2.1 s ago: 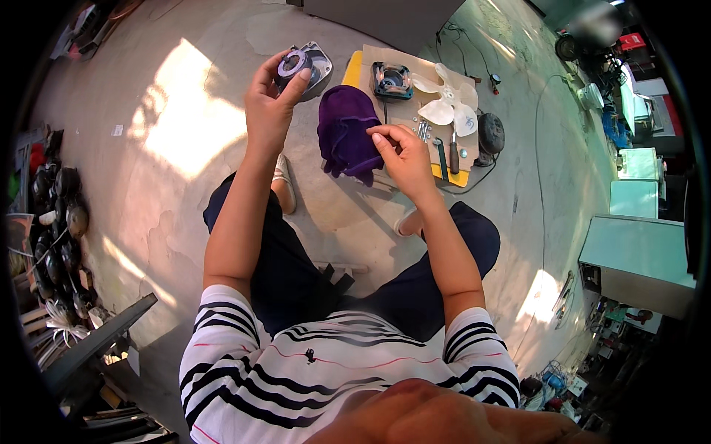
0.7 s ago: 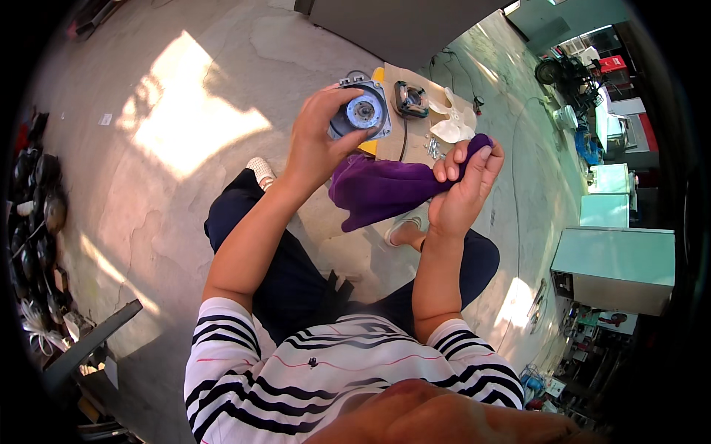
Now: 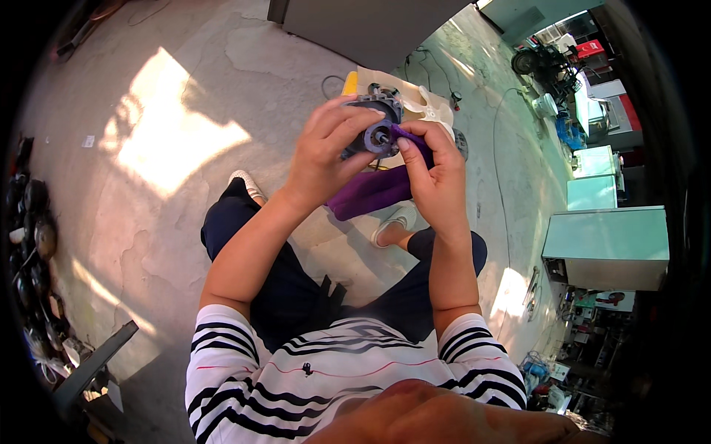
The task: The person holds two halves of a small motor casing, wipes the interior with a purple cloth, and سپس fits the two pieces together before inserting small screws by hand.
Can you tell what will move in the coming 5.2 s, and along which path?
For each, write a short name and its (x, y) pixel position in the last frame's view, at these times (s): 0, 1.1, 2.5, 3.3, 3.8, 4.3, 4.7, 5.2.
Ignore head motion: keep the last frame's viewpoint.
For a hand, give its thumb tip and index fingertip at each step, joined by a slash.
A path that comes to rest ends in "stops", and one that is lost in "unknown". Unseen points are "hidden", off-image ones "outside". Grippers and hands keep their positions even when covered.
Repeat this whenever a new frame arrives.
silver motor cover with rotor: (374, 128) (380, 130) (377, 133) (366, 112) stops
purple cloth: (374, 188) (374, 188) (377, 191) (355, 190) (357, 191) (365, 178) (361, 185) (373, 193)
left hand: (371, 149)/(379, 116) (372, 157)/(390, 125) (370, 155)/(382, 133) (361, 140)/(373, 120) (361, 143)/(376, 125) (368, 139)/(378, 117) (378, 136)/(362, 105) (378, 134)/(359, 102)
right hand: (404, 140)/(403, 128) (406, 151)/(400, 136) (402, 151)/(402, 145) (372, 150)/(376, 141) (375, 152)/(381, 146) (390, 139)/(380, 136) (411, 143)/(396, 135) (434, 143)/(419, 132)

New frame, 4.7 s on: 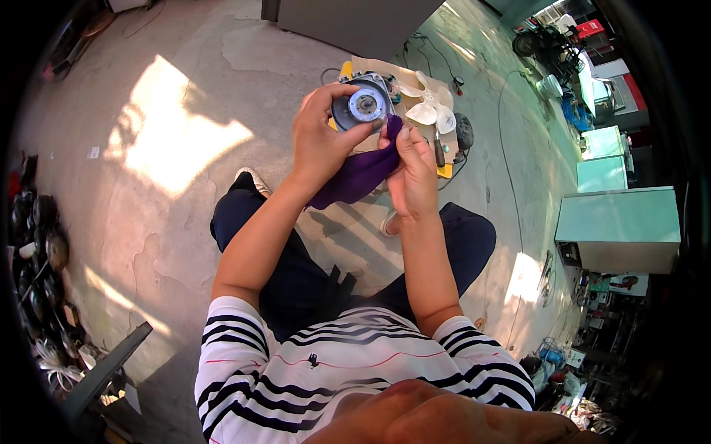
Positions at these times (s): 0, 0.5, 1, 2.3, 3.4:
silver motor cover with rotor: (363, 103) (361, 103) (330, 85) (309, 80) (370, 106)
purple cloth: (359, 172) (370, 178) (442, 149) (350, 130) (363, 116)
left hand: (372, 122)/(354, 93) (372, 120)/(351, 89) (345, 97)/(317, 74) (321, 85)/(291, 73) (376, 119)/(360, 90)
right hand: (405, 126)/(390, 119) (429, 124)/(412, 114) (582, 84)/(563, 54) (362, 75)/(363, 68) (364, 128)/(390, 91)

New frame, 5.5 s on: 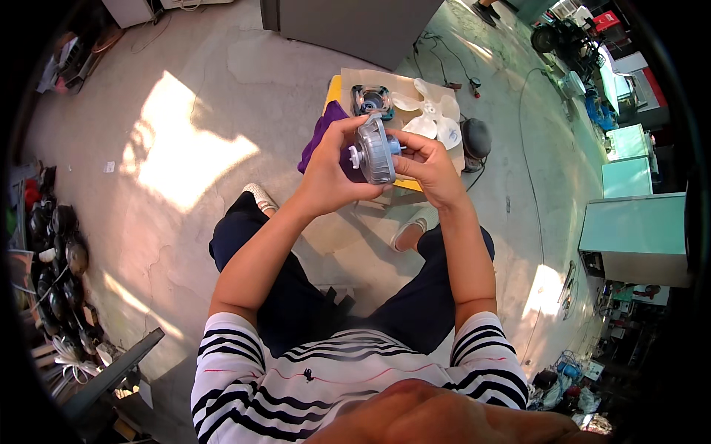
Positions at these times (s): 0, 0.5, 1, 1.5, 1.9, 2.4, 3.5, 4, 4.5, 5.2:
silver motor cover with rotor: (375, 150) (454, 104) (464, 115) (465, 114) (466, 114) (460, 113) stops
blue motor housing with copper coils: (372, 102) (372, 102) (365, 104) (368, 98) (383, 102) (395, 115) (392, 119) (403, 127) stops
left hand: (382, 188)/(367, 116) (363, 121)/(334, 77) (367, 131)/(344, 82) (370, 124)/(350, 81) (385, 130)/(360, 77) (397, 144)/(372, 87) (397, 149)/(371, 92) (403, 155)/(385, 97) (408, 161)/(391, 100) (413, 160)/(389, 105)
right hand: (389, 160)/(381, 133) (465, 113)/(455, 105) (473, 124)/(465, 114) (477, 124)/(467, 112) (478, 123)/(467, 113) (470, 121)/(459, 112) stops

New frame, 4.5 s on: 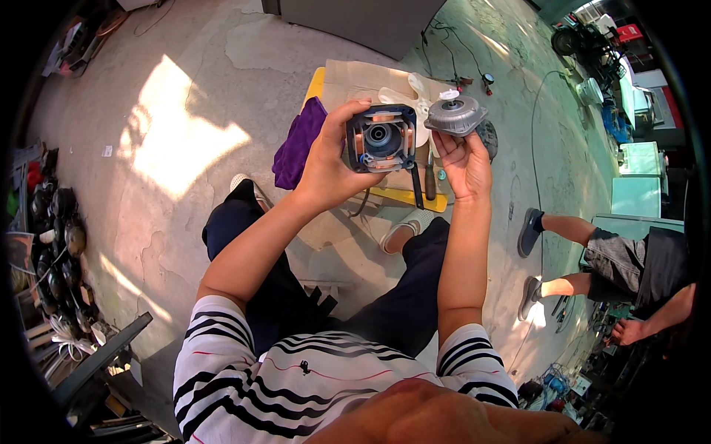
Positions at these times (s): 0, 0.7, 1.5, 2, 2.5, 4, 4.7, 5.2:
silver motor cover with rotor: (455, 114) (457, 114) (451, 114) (455, 115) (467, 112) (510, 123) (516, 130) (516, 131)
blue motor housing with copper coils: (382, 138) (379, 134) (374, 139) (370, 141) (312, 92) (328, 87) (350, 100) (350, 100)
left hand: (386, 172)/(365, 103) (388, 173)/(369, 105) (383, 172)/(375, 120) (350, 118)/(378, 120) (269, 77)/(310, 71) (314, 57)/(311, 75) (361, 110)/(367, 103) (375, 113)/(374, 108)
right hand: (465, 125)/(455, 113) (467, 124)/(455, 114) (466, 122)/(449, 109) (465, 122)/(451, 107) (476, 122)/(463, 107) (517, 133)/(505, 120) (523, 142)/(513, 127) (523, 143)/(512, 127)

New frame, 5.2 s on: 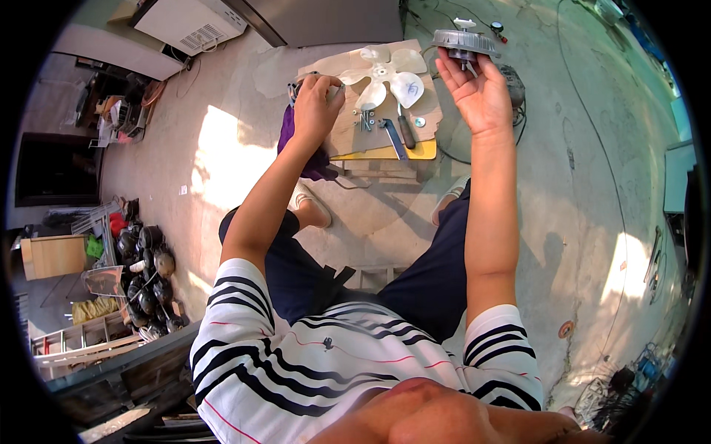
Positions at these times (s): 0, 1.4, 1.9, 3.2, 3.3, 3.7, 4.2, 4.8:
silver motor cover with rotor: (465, 44) (463, 46) (461, 46) (458, 47) (453, 47) (436, 48) (398, 66) (351, 81)
small metal washers: hidden hidden hidden (315, 136) (313, 141) (321, 122) (317, 121) (311, 128)
left hand: (339, 92)/(339, 88) (355, 132)/(362, 123) (359, 135)/(357, 123) (310, 124)/(317, 126) (305, 128)/(313, 129) (317, 107)/(327, 105) (305, 107)/(324, 103) (294, 106)/(326, 110)
right hand: (478, 51)/(463, 43) (475, 52)/(462, 44) (473, 52)/(460, 45) (471, 53)/(456, 48) (466, 53)/(452, 49) (444, 53)/(434, 49) (405, 68)/(398, 63) (363, 75)/(354, 81)

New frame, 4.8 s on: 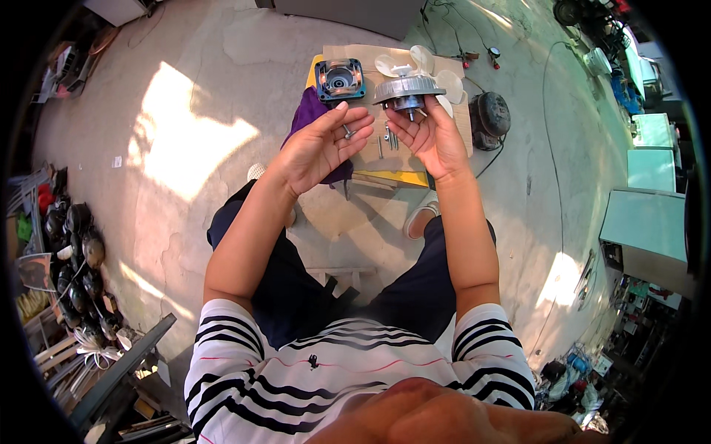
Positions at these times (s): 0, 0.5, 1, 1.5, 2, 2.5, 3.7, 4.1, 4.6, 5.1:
silver motor cover with rotor: (408, 91) (378, 111) (382, 111) (375, 100) (341, 80) (346, 85) (356, 92) (364, 97) (349, 94) (350, 95)
small metal washers: (348, 132) hidden hidden hidden (359, 112) (361, 120) hidden hidden (359, 125) (360, 128)
left hand: (338, 99)/(366, 113) (387, 137)/(370, 99) (393, 142)/(371, 87) (374, 108)/(371, 81) (293, 66)/(367, 74) (298, 69)/(373, 82) (326, 79)/(366, 89) (339, 85)/(367, 85) (312, 75)/(366, 91) (309, 72)/(372, 95)
right hand: (429, 93)/(406, 90) (387, 126)/(389, 79) (392, 127)/(394, 79) (392, 111)/(395, 83) (364, 122)/(370, 110) (365, 119)/(371, 112) (382, 105)/(381, 98) (384, 101)/(395, 96) (386, 104)/(383, 92) (385, 103)/(382, 96)

